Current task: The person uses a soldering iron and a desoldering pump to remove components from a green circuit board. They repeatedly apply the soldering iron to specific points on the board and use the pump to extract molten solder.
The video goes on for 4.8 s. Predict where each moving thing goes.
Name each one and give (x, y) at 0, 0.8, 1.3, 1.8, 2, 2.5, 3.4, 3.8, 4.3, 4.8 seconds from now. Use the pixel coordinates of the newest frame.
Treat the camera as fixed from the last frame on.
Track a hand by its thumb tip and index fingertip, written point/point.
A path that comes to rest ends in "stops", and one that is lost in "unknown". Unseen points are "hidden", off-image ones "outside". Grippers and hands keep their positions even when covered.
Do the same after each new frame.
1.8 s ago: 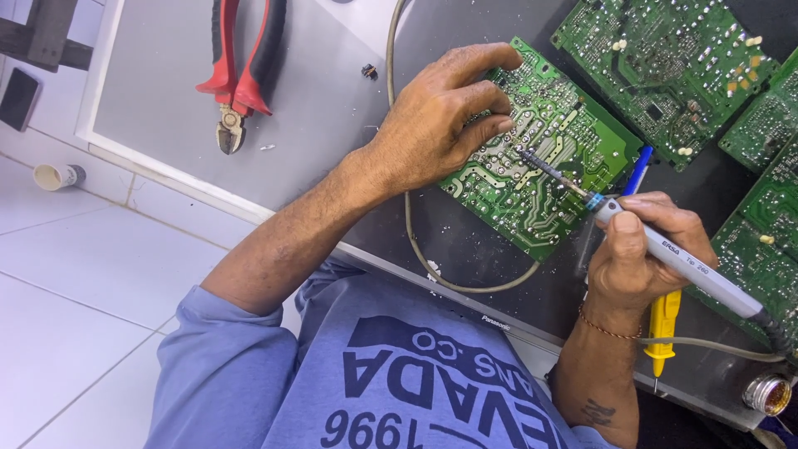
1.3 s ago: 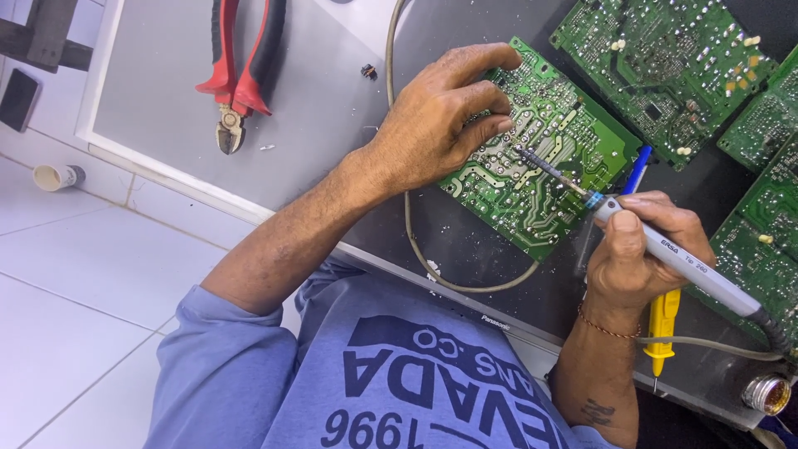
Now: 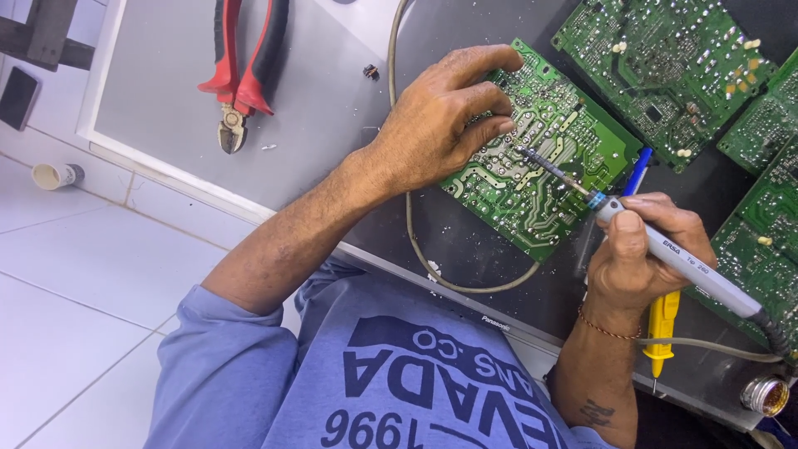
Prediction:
left hand: (516, 123)/(503, 118) (516, 122)/(504, 119) (517, 123)/(506, 119) (517, 122)/(506, 119) (515, 123)/(505, 119) (516, 123)/(506, 118) (539, 87)/(529, 72) (531, 84)/(520, 76) stops

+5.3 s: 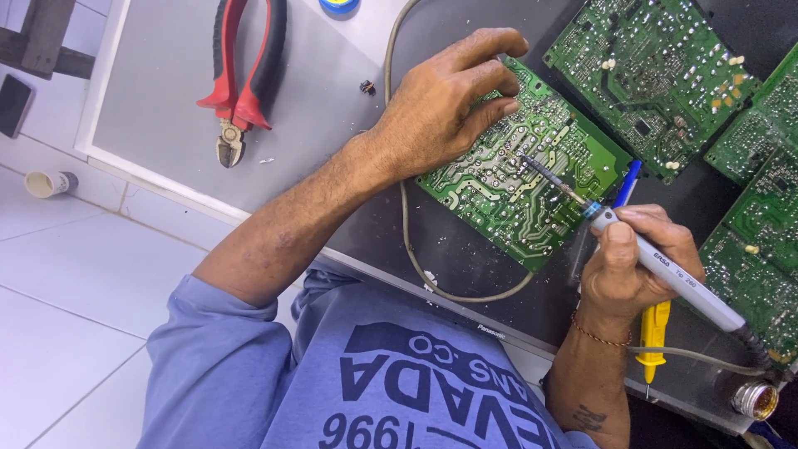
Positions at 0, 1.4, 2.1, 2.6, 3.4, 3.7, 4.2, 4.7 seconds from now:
grey soldering iron: (641, 249) (641, 250) (643, 253) (641, 249) (640, 249) (639, 249) (642, 249) (664, 239)
right hand: (618, 224)/(626, 221) (617, 225)/(624, 223) (622, 226)/(630, 224) (619, 222)/(624, 219) (620, 223)/(625, 219) (618, 223)/(624, 219) (621, 225)/(626, 219) (655, 221)/(657, 217)

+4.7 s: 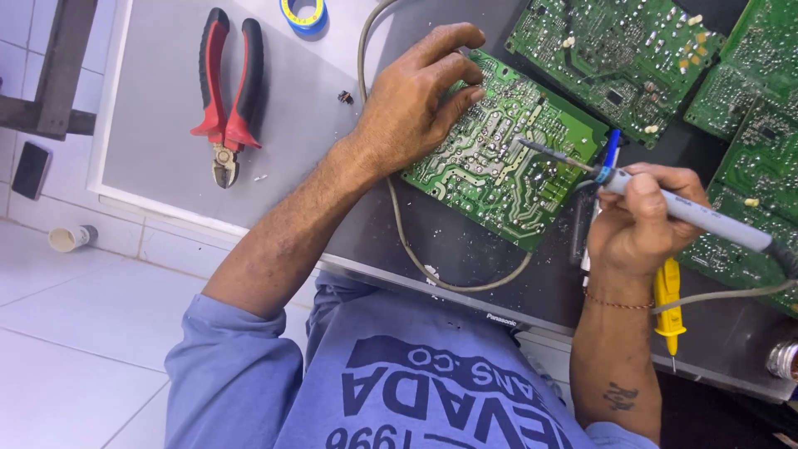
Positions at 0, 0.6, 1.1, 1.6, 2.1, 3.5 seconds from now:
grey soldering iron: (651, 196) (673, 187) (639, 176) (609, 198) (607, 200) (600, 217)
right hand: (638, 180)/(640, 176) (685, 186)/(686, 182) (645, 172)/(653, 166) (604, 190)/(618, 186) (601, 193)/(613, 188) (588, 204)/(602, 202)

